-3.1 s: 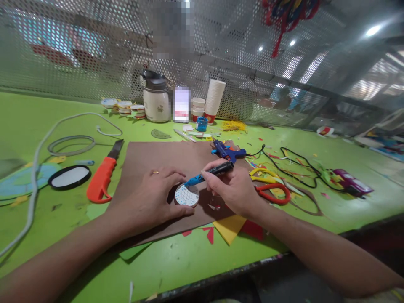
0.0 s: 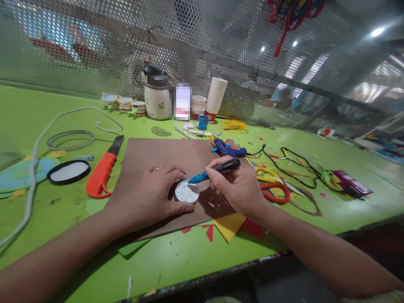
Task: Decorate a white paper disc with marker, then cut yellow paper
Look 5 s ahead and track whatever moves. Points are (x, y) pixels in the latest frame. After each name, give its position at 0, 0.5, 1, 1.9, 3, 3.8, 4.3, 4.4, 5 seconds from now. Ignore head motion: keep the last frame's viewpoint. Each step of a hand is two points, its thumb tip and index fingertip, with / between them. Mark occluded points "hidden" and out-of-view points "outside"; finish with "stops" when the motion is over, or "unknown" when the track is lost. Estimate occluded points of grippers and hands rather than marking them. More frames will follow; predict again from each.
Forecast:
blue and black marker: (213, 172) (212, 174) (213, 173) (211, 173) (228, 151) (212, 117) (207, 109) (207, 107) (254, 105)
left hand: (194, 206)/(187, 184) (194, 207)/(187, 183) (194, 206)/(187, 184) (194, 206)/(187, 184) (187, 203)/(186, 184) (184, 199)/(186, 187) (178, 203)/(191, 181) (179, 203)/(191, 181) (193, 198)/(194, 182)
right hand: (207, 171)/(209, 173) (205, 174)/(207, 176) (206, 172)/(207, 175) (204, 174)/(206, 176) (230, 143)/(225, 151) unknown

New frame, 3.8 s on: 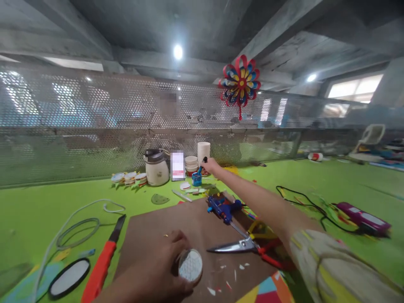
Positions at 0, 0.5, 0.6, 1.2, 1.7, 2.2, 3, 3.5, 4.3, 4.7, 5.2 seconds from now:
blue and black marker: (205, 178) (202, 166) (202, 165) (233, 169) (223, 222) (215, 238) (213, 244) (213, 243) (215, 242) (214, 245) (214, 245)
left hand: (188, 287)/(191, 267) (184, 293)/(195, 257) (184, 293)/(195, 257) (198, 284)/(198, 256) (201, 288)/(197, 257) stops

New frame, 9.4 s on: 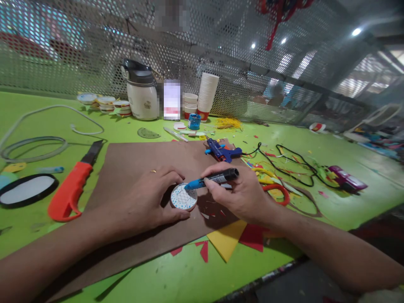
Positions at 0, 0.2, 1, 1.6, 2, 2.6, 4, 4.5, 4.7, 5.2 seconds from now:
blue and black marker: (211, 180) (215, 175) (211, 179) (211, 179) (214, 178) (212, 179) (220, 167) (221, 156) (230, 131) (198, 106)
left hand: (190, 211)/(185, 191) (190, 212)/(186, 191) (193, 214)/(185, 191) (192, 214)/(185, 191) (192, 214)/(186, 192) (191, 214)/(184, 190) (191, 206)/(187, 185) (187, 208)/(186, 188) (186, 209)/(186, 190) (182, 209)/(183, 192)
right hand: (206, 185)/(202, 181) (209, 180)/(206, 179) (205, 182)/(203, 181) (205, 182)/(203, 182) (207, 181)/(207, 181) (205, 183)/(204, 182) (215, 166)/(214, 170) (221, 151)/(215, 151) (227, 121)/(223, 127) (193, 101)/(195, 102)

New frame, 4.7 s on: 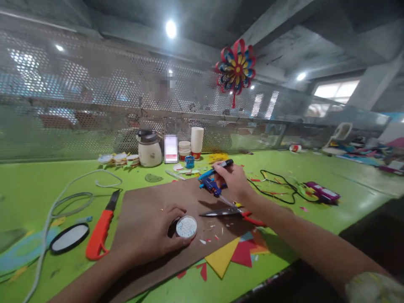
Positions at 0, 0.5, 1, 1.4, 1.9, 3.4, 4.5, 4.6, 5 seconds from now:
blue and black marker: (215, 169) (194, 149) (192, 152) (195, 149) (210, 146) (206, 204) stops
right hand: (211, 163)/(211, 167) (189, 147)/(191, 146) (188, 151)/(190, 151) (191, 147)/(192, 147) (209, 139)/(208, 141) (199, 209)/(202, 206) (198, 214)/(200, 211) (198, 213)/(200, 211) (200, 211)/(202, 209)

